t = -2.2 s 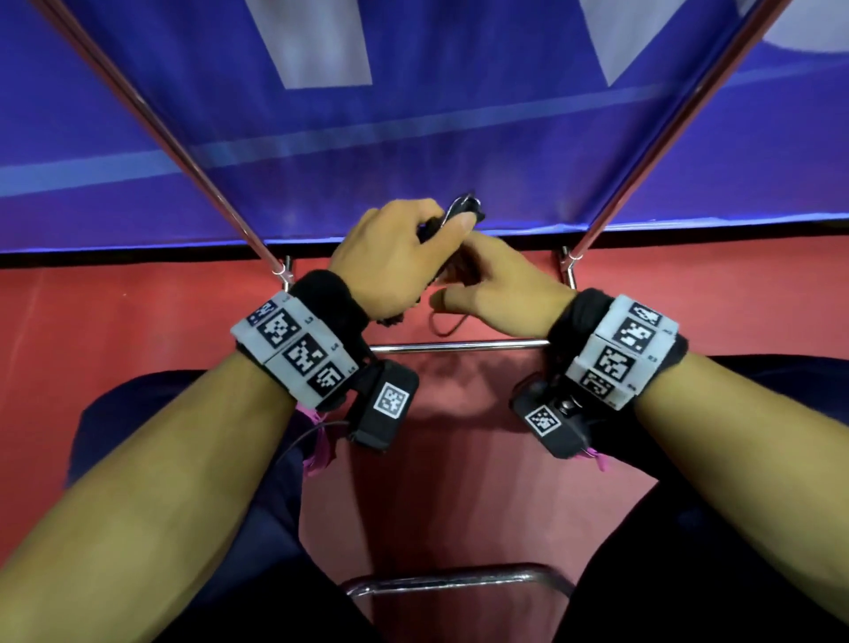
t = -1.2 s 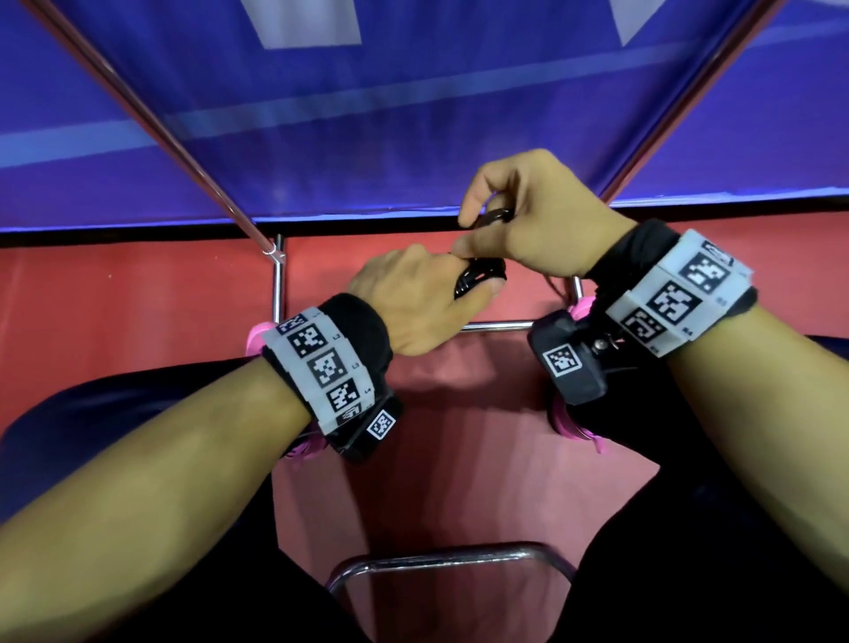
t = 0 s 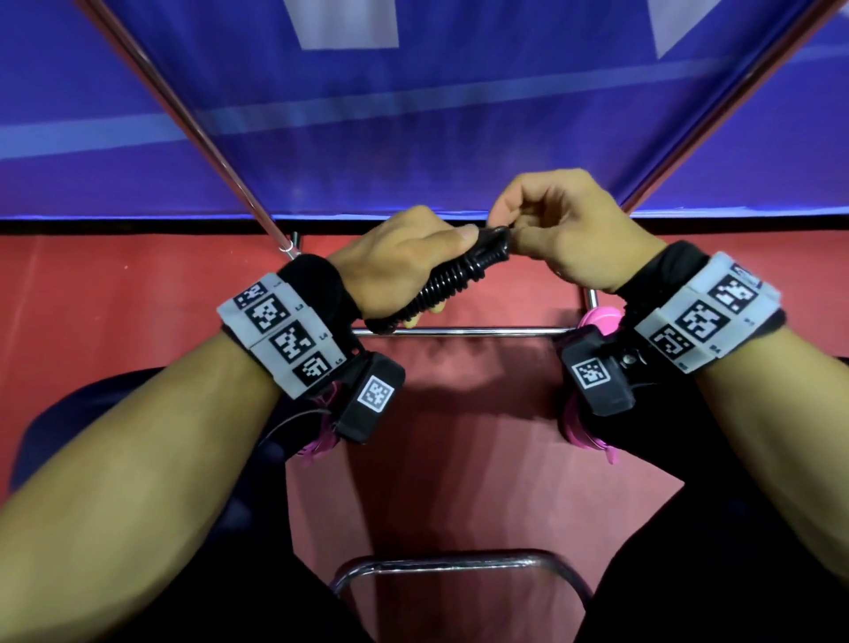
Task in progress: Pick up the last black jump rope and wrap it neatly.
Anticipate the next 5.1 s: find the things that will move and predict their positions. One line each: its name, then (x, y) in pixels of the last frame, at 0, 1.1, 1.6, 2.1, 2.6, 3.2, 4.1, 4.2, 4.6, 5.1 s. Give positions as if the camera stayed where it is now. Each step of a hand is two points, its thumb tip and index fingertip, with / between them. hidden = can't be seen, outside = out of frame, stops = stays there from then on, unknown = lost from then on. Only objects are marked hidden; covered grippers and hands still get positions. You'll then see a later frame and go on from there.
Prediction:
black coiled jump rope: (443, 282) (453, 249) (448, 258) (441, 253) (469, 257) (483, 271) (432, 229) (431, 225) (449, 236) (466, 195)
left hand: (476, 228)/(448, 285) (467, 181)/(455, 227) (479, 188)/(450, 237) (492, 225)/(458, 228) (476, 271)/(464, 245) (511, 270)/(474, 271) (446, 155)/(476, 165) (444, 156)/(467, 179) (463, 171)/(461, 208) (474, 161)/(470, 191)
right hand: (502, 239)/(494, 233) (461, 224)/(473, 248) (457, 237)/(483, 256) (495, 252)/(501, 252) (479, 269)/(488, 298) (505, 261)/(508, 236) (506, 189)/(514, 199) (492, 213)/(501, 208) (490, 210)/(499, 206) (495, 178)/(513, 160)

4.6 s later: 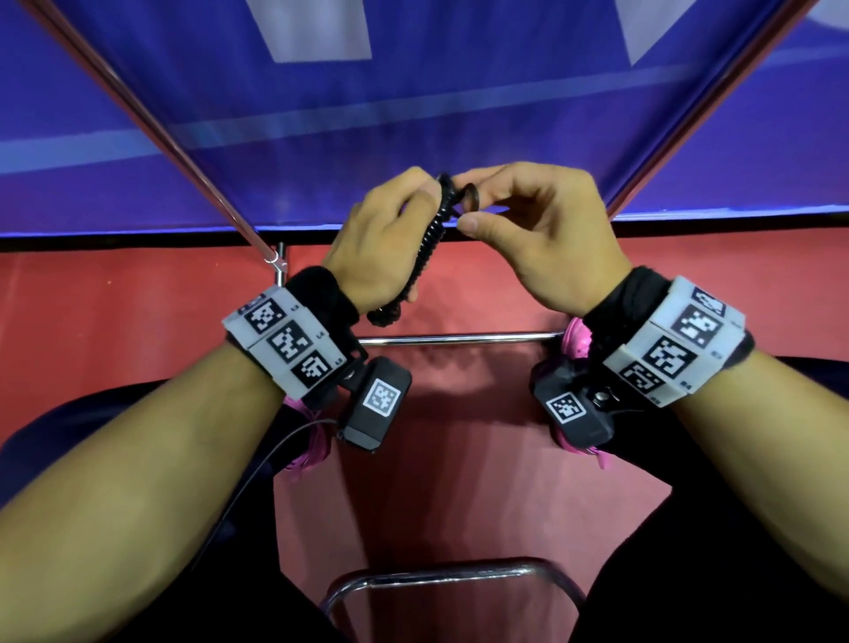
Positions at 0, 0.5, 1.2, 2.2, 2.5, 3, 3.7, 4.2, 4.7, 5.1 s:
black coiled jump rope: (424, 248) (440, 207) (425, 234) (434, 227) (433, 200) (430, 219) (434, 211) (434, 240) (453, 226) (462, 251)
left hand: (436, 183)/(435, 220) (446, 173)/(445, 202) (417, 173)/(449, 186) (458, 187)/(458, 145) (457, 204)/(458, 150) (453, 196)/(447, 166) (462, 216)/(441, 195) (432, 180)/(443, 188) (435, 199)/(445, 211) (461, 213)/(454, 229)
right hand: (464, 222)/(473, 218) (469, 190)/(485, 171) (478, 163)/(488, 147) (466, 185)/(470, 158) (458, 197)/(459, 171) (477, 177)/(458, 154) (473, 187)/(459, 183) (478, 177)/(465, 177) (462, 193)/(442, 195) (471, 227)/(464, 223)

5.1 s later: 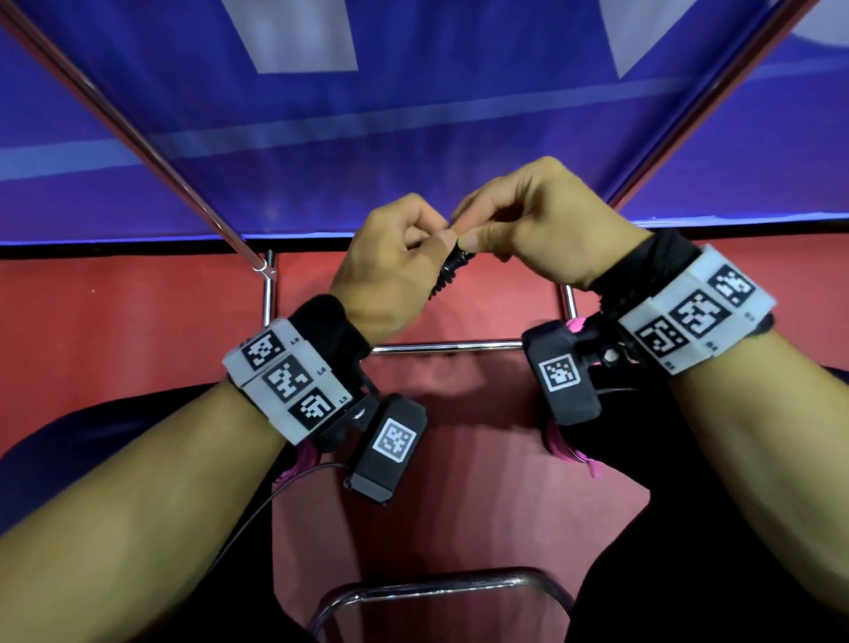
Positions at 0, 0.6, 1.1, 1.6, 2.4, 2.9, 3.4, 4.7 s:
black coiled jump rope: (450, 266) (428, 254) (422, 238) (410, 236) (411, 229) (402, 248) (431, 256) (437, 247)
left hand: (449, 229)/(442, 244) (430, 228)/(432, 224) (425, 219)/(433, 212) (407, 211)/(417, 204) (420, 231)/(443, 215) (415, 205)/(398, 160) (416, 188)/(377, 226) (406, 186)/(398, 223)
right hand: (459, 243)/(451, 240) (437, 238)/(435, 205) (428, 225)/(442, 213) (431, 223)/(434, 217) (437, 224)/(452, 235) (404, 248)/(416, 179) (420, 263)/(405, 178) (412, 255)/(414, 183)

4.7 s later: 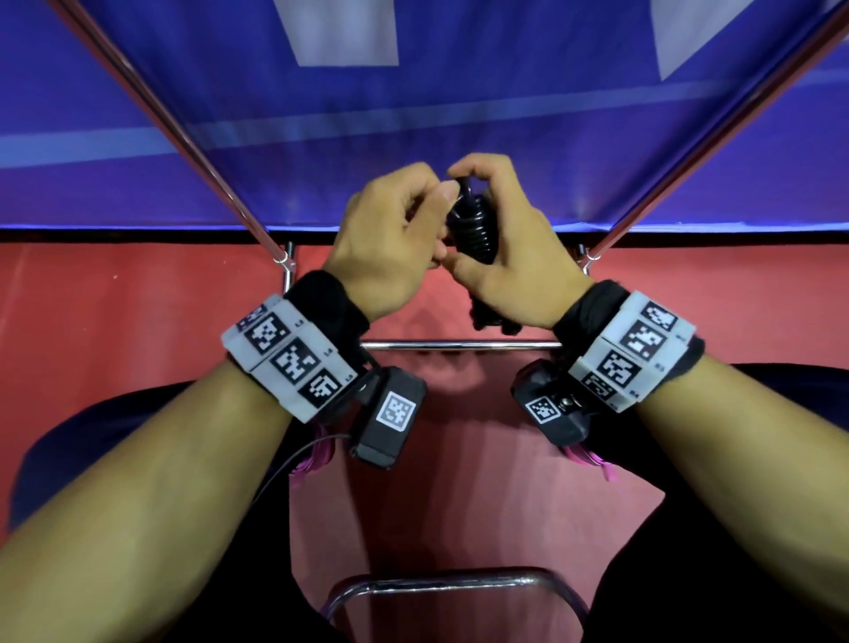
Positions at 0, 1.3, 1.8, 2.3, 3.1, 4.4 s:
black coiled jump rope: (476, 247) (476, 269) (513, 208) hidden hidden hidden
left hand: (450, 185)/(438, 222) (450, 185)/(453, 196) (552, 19)/(564, 58) unknown
right hand: (450, 254)/(456, 182) (472, 190)/(479, 207) (578, 32)/(596, 67) unknown

